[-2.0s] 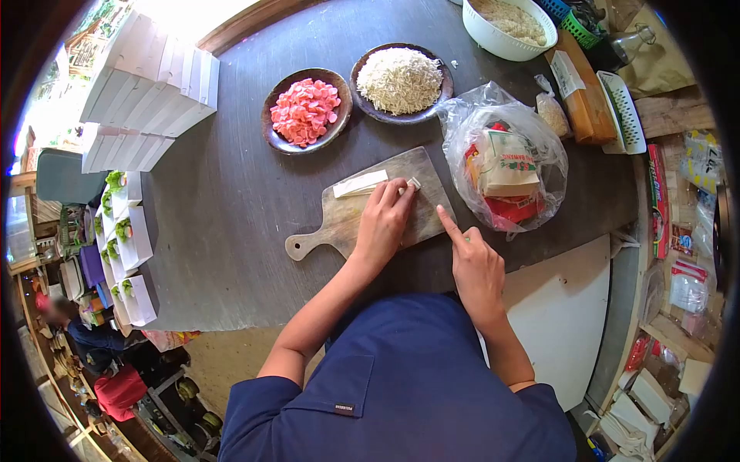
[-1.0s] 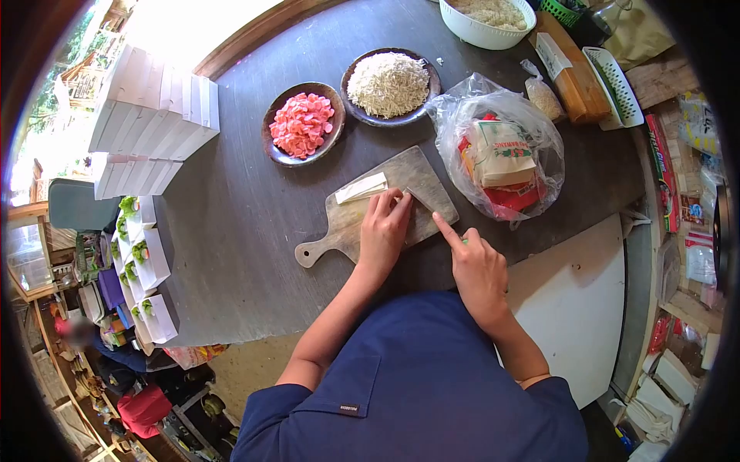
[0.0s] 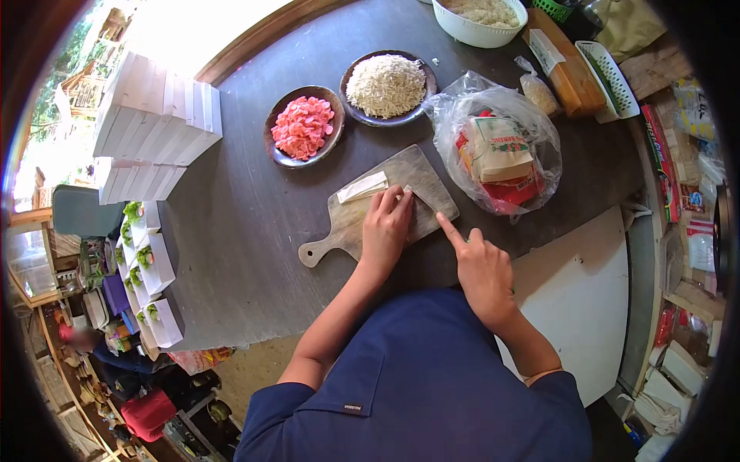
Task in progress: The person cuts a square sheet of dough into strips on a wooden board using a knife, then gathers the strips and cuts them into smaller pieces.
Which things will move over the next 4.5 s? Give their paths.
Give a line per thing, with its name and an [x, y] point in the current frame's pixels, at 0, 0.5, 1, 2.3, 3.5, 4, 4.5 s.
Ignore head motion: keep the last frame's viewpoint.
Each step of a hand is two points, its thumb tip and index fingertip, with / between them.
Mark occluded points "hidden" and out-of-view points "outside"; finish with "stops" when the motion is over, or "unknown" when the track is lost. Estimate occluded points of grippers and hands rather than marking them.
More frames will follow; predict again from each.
green-handled knife: [439, 215] [443, 208] [444, 226] stops
stack of pale dough strips: [406, 191] [407, 195] [406, 205] stops
right hand: [468, 246]/[441, 214] [450, 236]/[445, 204] [458, 246]/[473, 259] [452, 234]/[469, 250] stops

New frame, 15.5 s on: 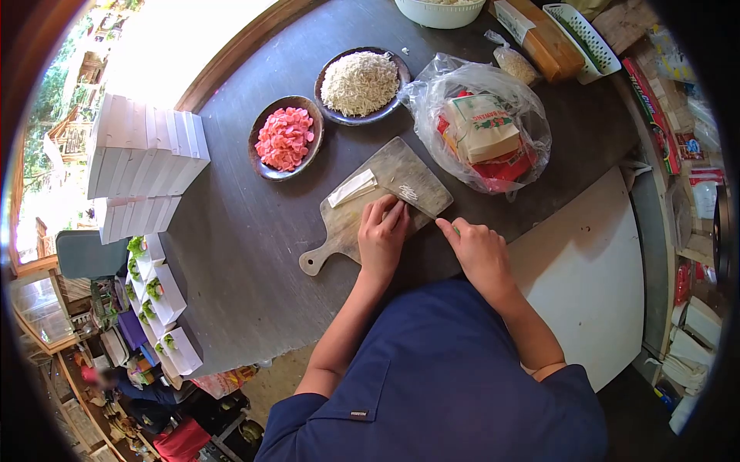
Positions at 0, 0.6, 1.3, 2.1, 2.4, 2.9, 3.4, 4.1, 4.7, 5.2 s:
right hand: [439, 222]/[460, 239] [443, 223]/[462, 239] [461, 247]/[431, 221] [468, 254]/[436, 223] [467, 254]/[437, 223] [467, 255]/[437, 225] [467, 252]/[437, 223] [456, 247]/[433, 220] [455, 245]/[429, 218] [458, 250]/[438, 222]

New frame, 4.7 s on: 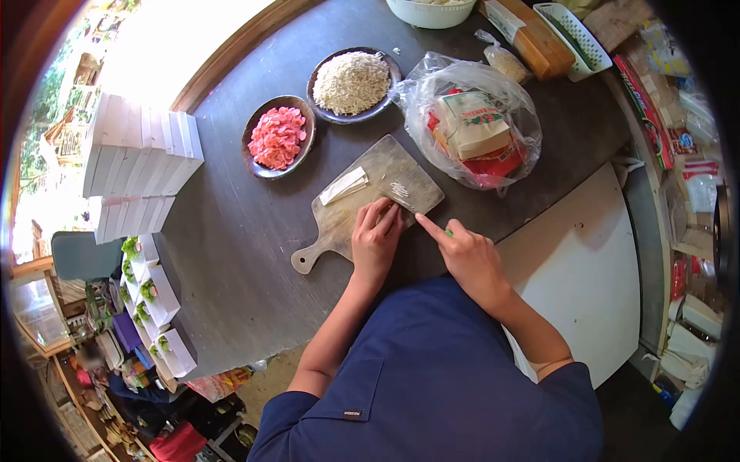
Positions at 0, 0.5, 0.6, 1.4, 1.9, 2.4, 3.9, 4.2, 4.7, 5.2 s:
green-handled knife: [414, 213] [424, 218] [421, 219] [428, 222] [423, 220] [412, 213] [421, 220] [421, 220] [421, 220] [416, 217]

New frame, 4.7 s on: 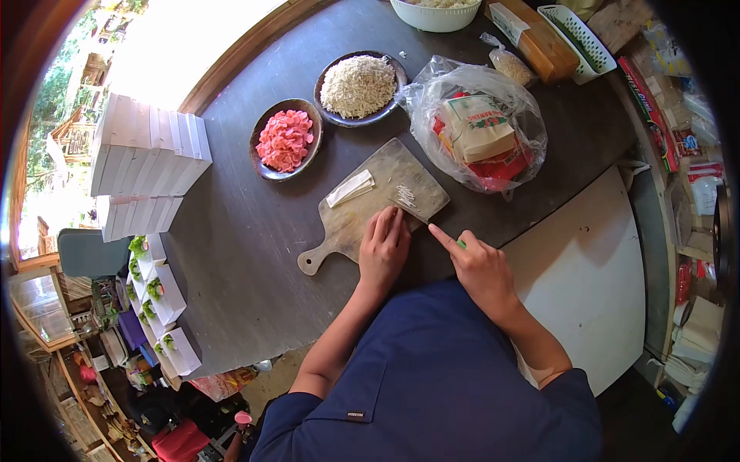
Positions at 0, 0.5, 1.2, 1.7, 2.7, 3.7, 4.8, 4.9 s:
green-handled knife: [427, 223] [421, 220] [425, 223] [413, 216] [424, 223] [416, 217] [427, 223] [425, 220]

